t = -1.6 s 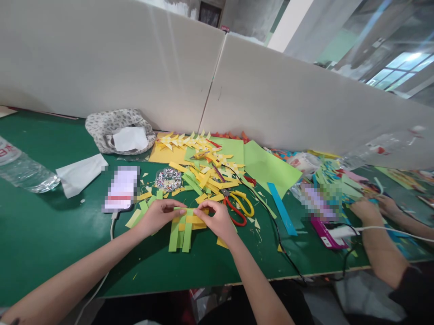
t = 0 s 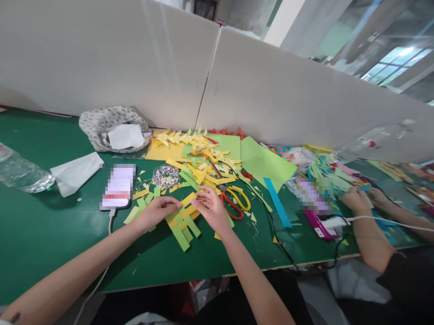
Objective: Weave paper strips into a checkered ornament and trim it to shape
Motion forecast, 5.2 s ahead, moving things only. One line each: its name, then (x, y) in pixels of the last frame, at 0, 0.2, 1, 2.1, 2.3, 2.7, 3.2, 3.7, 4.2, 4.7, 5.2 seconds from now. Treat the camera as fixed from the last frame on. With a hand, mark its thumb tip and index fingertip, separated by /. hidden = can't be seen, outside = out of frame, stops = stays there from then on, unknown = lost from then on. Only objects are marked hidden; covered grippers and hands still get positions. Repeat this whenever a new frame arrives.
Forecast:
left hand: (183, 205)/(182, 209) (178, 197)/(178, 200) (185, 204)/(183, 208) (187, 212)/(186, 210) (188, 214)/(186, 211) (188, 217)/(182, 210) (188, 218)/(185, 213) (187, 217)/(190, 206) (185, 208)/(182, 208) (184, 209)/(180, 210) (184, 205)/(185, 201)
right hand: (194, 200)/(199, 188) (204, 191)/(208, 185) (192, 205)/(192, 202) (190, 204)/(195, 208) (190, 205)/(195, 208) (190, 205)/(193, 200) (192, 206)/(196, 198) (188, 207)/(192, 197) (188, 211)/(192, 197) (187, 213)/(189, 199) (191, 207)/(194, 196)

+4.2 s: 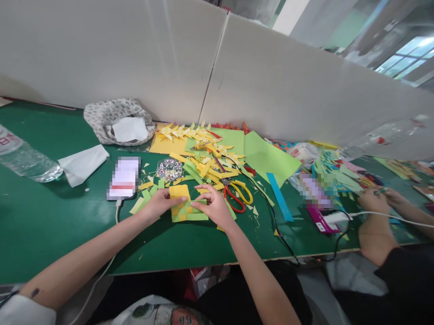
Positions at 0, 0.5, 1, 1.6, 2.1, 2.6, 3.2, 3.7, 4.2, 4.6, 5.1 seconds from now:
green and yellow woven paper piece: (184, 207) (182, 209) (187, 203) (184, 207) (183, 208) (189, 202) (192, 204) stops
left hand: (189, 200)/(186, 200) (188, 201)/(184, 202) (188, 196)/(189, 193) (188, 201)/(186, 201) (189, 202)/(186, 202) (189, 201)/(187, 201) (192, 206)/(189, 204) (191, 209)/(190, 200) (188, 198)/(185, 200) (188, 197)/(185, 198) (190, 200)/(185, 199)

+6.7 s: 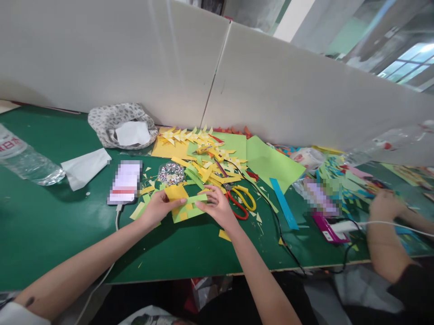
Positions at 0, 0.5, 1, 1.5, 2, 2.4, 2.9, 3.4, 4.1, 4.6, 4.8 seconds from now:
green and yellow woven paper piece: (184, 205) (186, 204) (186, 202) (185, 196) (188, 207) (190, 220) (187, 214) stops
left hand: (187, 200)/(186, 199) (187, 202)/(186, 200) (184, 198)/(183, 196) (181, 193)/(180, 192) (186, 199)/(184, 196) (191, 216)/(187, 209) (191, 214)/(184, 210) (191, 211)/(178, 211) (191, 211)/(178, 209) (190, 209)/(171, 210) (190, 208)/(178, 212)
right hand: (199, 203)/(204, 187) (200, 202)/(206, 186) (199, 200)/(208, 185) (192, 202)/(198, 192) (190, 208)/(191, 200) (190, 210)/(191, 207) (192, 210)/(195, 205) (192, 207)/(198, 198) (193, 206)/(201, 196) (196, 203)/(202, 193) (195, 206)/(200, 194)

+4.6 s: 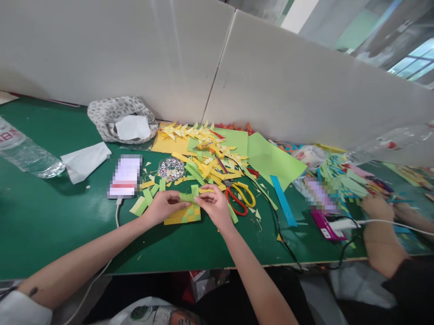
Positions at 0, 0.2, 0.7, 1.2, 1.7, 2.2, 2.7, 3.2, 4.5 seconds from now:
left hand: (190, 204)/(171, 205) (190, 204)/(178, 207) (183, 194)/(184, 179) (178, 219)/(181, 213) (177, 222)/(184, 215) (175, 219)/(183, 216) (176, 218)/(183, 216) (175, 219)/(179, 220) (176, 219)/(183, 207)
right hand: (196, 198)/(202, 189) (195, 202)/(201, 190) (195, 203)/(199, 192) (193, 209)/(192, 207) (194, 225)/(189, 224) (196, 226)/(188, 223) (193, 225)/(189, 225) (189, 224)/(192, 228) (195, 205)/(191, 202)

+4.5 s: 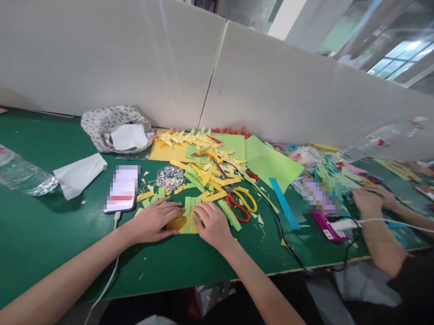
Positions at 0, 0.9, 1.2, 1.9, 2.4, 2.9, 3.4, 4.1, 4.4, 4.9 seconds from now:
yellow hot glue gun: (211, 156) (211, 156) (211, 156) (211, 156) (211, 156) (213, 154) (215, 163) (206, 196) stops
left hand: (178, 232)/(184, 218) (178, 231)/(182, 231) (179, 231)/(181, 230) (184, 229)/(185, 223) (184, 229)/(189, 225) (186, 228)/(190, 224) (184, 230)/(188, 225) stops
right hand: (196, 216)/(192, 211) (191, 215)/(188, 201) (190, 216)/(185, 203) (195, 234)/(190, 222) (233, 188)/(232, 190) (209, 156)/(213, 151) (214, 171)/(222, 164) (214, 201)/(213, 191) stops

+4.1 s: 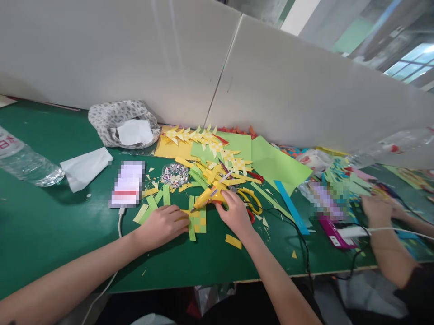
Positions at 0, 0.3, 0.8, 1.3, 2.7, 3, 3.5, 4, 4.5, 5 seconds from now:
yellow hot glue gun: (212, 195) (212, 195) (212, 195) (212, 195) (212, 193) (212, 193) (212, 192) (217, 188) stops
left hand: (189, 228)/(190, 223) (189, 228)/(189, 223) (188, 228)/(189, 222) (189, 227)/(189, 224) (188, 228)/(186, 225) (187, 228)/(191, 222) (188, 228)/(191, 222) (187, 228)/(190, 220) (187, 227)/(188, 221) (188, 227)/(193, 214)
right hand: (219, 201)/(218, 191) (219, 200)/(218, 190) (219, 200)/(220, 190) (216, 201)/(218, 190) (217, 200)/(219, 189) (217, 200)/(219, 190) (217, 199)/(218, 189) (221, 194)/(228, 183) (199, 223)/(191, 219) (214, 202)/(216, 192)

